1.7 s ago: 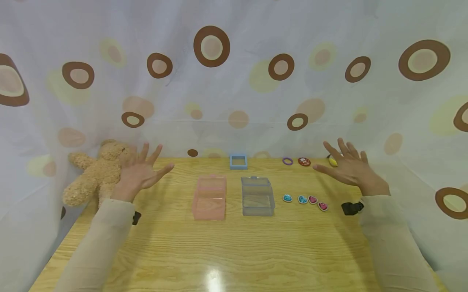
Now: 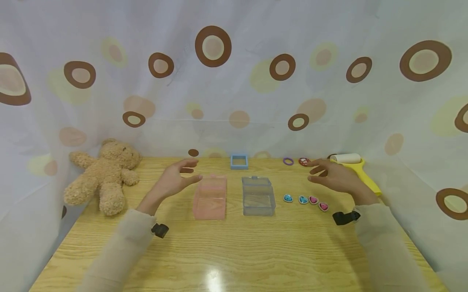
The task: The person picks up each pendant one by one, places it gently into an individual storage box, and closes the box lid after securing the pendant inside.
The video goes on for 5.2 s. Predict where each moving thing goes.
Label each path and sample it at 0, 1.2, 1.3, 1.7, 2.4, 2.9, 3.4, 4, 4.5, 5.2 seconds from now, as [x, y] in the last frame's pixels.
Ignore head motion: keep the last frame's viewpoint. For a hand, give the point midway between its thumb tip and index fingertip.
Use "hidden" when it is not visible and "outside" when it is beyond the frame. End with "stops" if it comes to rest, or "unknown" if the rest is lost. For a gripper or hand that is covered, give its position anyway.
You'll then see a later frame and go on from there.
blue gem pendant: [288, 199] [288, 199] [288, 199] [288, 199] [287, 198] [287, 198] [285, 192] [272, 191] [264, 197] [261, 204]
left hand: [208, 167] [247, 188] [249, 190] [251, 194] [254, 197] stops
right hand: [309, 170] [296, 189] [295, 190] [293, 193] [289, 197] [289, 197] [288, 192] [277, 190] [269, 197] [267, 201]

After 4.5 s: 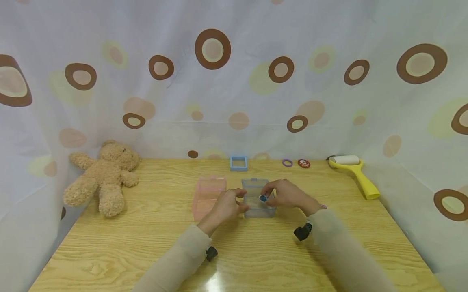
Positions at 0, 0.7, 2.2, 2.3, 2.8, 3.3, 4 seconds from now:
blue gem pendant: [263, 198] [261, 205] stops
right hand: [268, 198] [266, 202] [291, 186] [294, 187] [303, 195] [303, 199] [302, 198]

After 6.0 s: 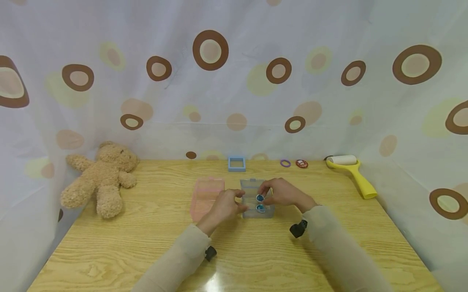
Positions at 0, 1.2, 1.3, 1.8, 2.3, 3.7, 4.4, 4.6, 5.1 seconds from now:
left hand: [252, 198] [252, 198] [252, 198] [246, 193] [230, 189] [201, 196] [203, 201] stops
right hand: [264, 198] [266, 199] [266, 198] [272, 189] [282, 184] [308, 188] [311, 199] stops

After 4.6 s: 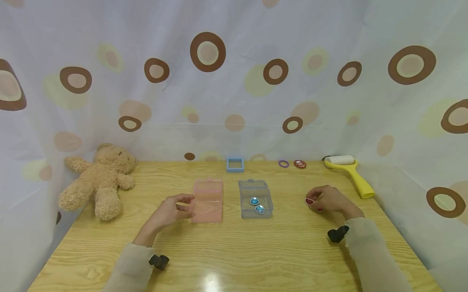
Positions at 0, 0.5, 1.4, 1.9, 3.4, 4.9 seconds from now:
pink heart pendant: [309, 201] [310, 202] [302, 193] [289, 189] [241, 192] [214, 204]
right hand: [309, 200] [310, 201] [303, 193] [291, 189] [245, 191] [218, 204]

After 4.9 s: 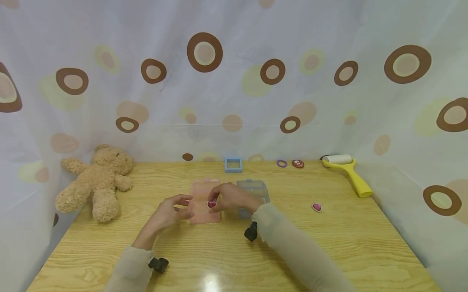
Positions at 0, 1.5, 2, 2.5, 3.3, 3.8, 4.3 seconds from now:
pink heart pendant: [212, 204] [210, 213] stops
right hand: [216, 205] [216, 207] [221, 199] [235, 190] [268, 184] [285, 186] [302, 188]

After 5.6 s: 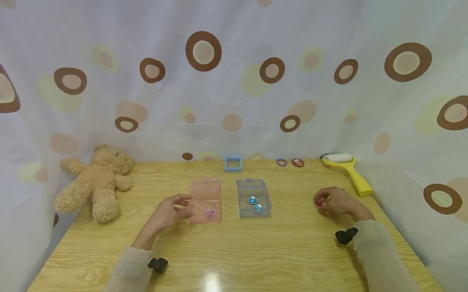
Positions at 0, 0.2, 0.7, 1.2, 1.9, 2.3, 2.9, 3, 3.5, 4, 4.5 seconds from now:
pink heart pendant: [318, 204] [318, 204] [317, 202] [316, 202] [311, 196] [304, 191] [286, 188] [283, 187] [265, 185] [245, 188] [228, 194]
right hand: [318, 203] [319, 203] [318, 201] [316, 201] [314, 196] [306, 191] [289, 189] [286, 188] [269, 186] [250, 188] [233, 194]

